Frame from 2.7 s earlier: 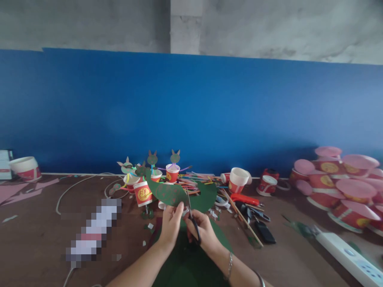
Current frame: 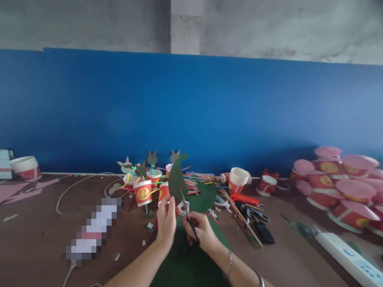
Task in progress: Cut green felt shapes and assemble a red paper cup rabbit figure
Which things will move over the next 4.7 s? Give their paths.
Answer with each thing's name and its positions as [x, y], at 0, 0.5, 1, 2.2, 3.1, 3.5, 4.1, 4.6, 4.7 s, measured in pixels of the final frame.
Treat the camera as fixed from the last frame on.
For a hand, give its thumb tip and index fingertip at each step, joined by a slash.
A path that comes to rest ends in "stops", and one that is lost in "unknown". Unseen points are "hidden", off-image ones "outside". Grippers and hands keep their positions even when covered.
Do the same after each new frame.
curved green felt piece: [177, 180] [186, 180] [194, 189] [198, 198] [199, 199] stops
left hand: [174, 198]/[176, 205] [181, 201]/[181, 207] [177, 199]/[177, 206] [174, 198]/[175, 207] [178, 200]/[178, 210] [177, 200]/[178, 210] [180, 202]/[180, 210] stops

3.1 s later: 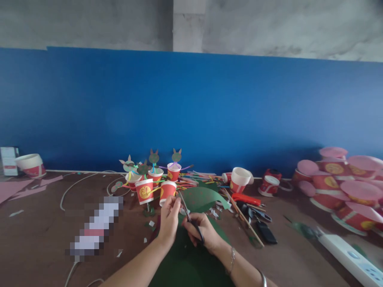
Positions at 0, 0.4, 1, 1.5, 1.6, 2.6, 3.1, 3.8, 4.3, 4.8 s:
black-handled scissors: [189, 218] [189, 217] [190, 217] [191, 216] [191, 216] [193, 215] [194, 216] [194, 217] [194, 218] [202, 212]
curved green felt piece: [200, 198] [201, 197] [202, 197] [203, 198] [203, 198] [203, 202] [201, 204] [199, 205] [200, 208] [211, 202]
left hand: [180, 199]/[179, 208] [179, 199]/[179, 208] [182, 200]/[181, 209] [184, 202]/[184, 209] [184, 202]/[183, 209] [184, 200]/[183, 208] [184, 201]/[181, 210] [182, 202]/[178, 211] [181, 203]/[176, 211] [192, 223]/[191, 220]
right hand: [181, 223]/[184, 229] [182, 223]/[185, 229] [181, 223]/[186, 228] [182, 223]/[184, 221] [182, 222]/[184, 218] [187, 222]/[185, 221] [189, 223]/[188, 220] [189, 225]/[194, 233] [189, 223]/[202, 240] [193, 212]/[201, 225]

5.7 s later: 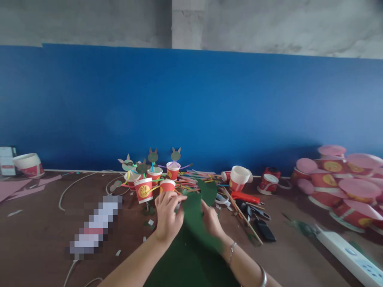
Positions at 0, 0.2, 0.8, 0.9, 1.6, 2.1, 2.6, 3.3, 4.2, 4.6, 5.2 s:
curved green felt piece: [193, 210] [157, 191] [169, 191] [169, 191] [170, 192] [170, 191] [170, 191] [170, 189] [172, 189] stops
left hand: [182, 202]/[186, 198] [175, 192]/[179, 198] [184, 198]/[184, 214] [185, 198]/[185, 214] [184, 198]/[188, 203] [183, 197]/[186, 202] [184, 198]/[187, 206] [182, 196]/[184, 207] [182, 196]/[182, 208] [183, 196]/[182, 208] [183, 197]/[180, 211]
right hand: [195, 214]/[191, 203] [193, 208]/[192, 204] [186, 214]/[185, 214] [186, 213]/[184, 212] [186, 214]/[185, 214] [186, 214]/[187, 217] stops

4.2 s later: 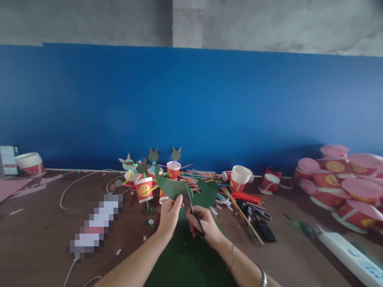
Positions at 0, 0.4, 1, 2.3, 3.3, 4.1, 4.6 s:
curved green felt piece: [172, 188] [173, 188] [174, 188] [179, 187] [197, 183] [202, 189] [202, 190]
left hand: [182, 195]/[182, 207] [183, 196]/[182, 208] [184, 197]/[180, 210] [189, 201]/[187, 207] [184, 195]/[183, 201] stops

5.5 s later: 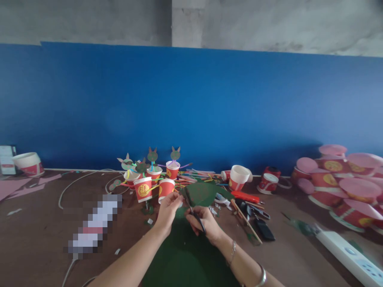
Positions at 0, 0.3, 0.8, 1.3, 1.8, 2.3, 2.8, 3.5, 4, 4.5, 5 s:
curved green felt piece: [202, 194] [202, 194] [201, 195] [201, 195] [202, 197] [202, 197] [203, 197] [200, 202] [199, 205] stops
right hand: [184, 215]/[186, 218] [184, 215]/[186, 220] [184, 216]/[185, 220] [184, 216]/[185, 220] [184, 217]/[187, 222] [183, 218]/[187, 223] [183, 218]/[187, 222] [185, 218]/[196, 228] [187, 218]/[198, 231] [188, 217]/[201, 235] [188, 219]/[202, 238]

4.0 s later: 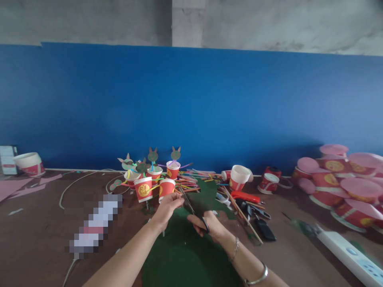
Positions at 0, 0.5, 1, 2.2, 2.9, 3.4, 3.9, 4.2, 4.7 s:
curved green felt piece: [199, 205] [200, 206] [200, 206] [206, 220] [164, 185] [170, 186] [176, 188] [176, 188] [180, 191]
left hand: [185, 199]/[181, 204] [183, 200]/[179, 204] [183, 202]/[178, 205] [185, 208]/[191, 204] [173, 191]/[178, 197] [174, 191]/[174, 190] [180, 194]/[181, 192] [180, 194]/[181, 192] [181, 197]/[181, 205]
right hand: [187, 218]/[198, 231] [188, 217]/[201, 235] [188, 219]/[203, 238] [193, 220]/[185, 206] [183, 221]/[182, 217] [184, 217]/[184, 216] stops

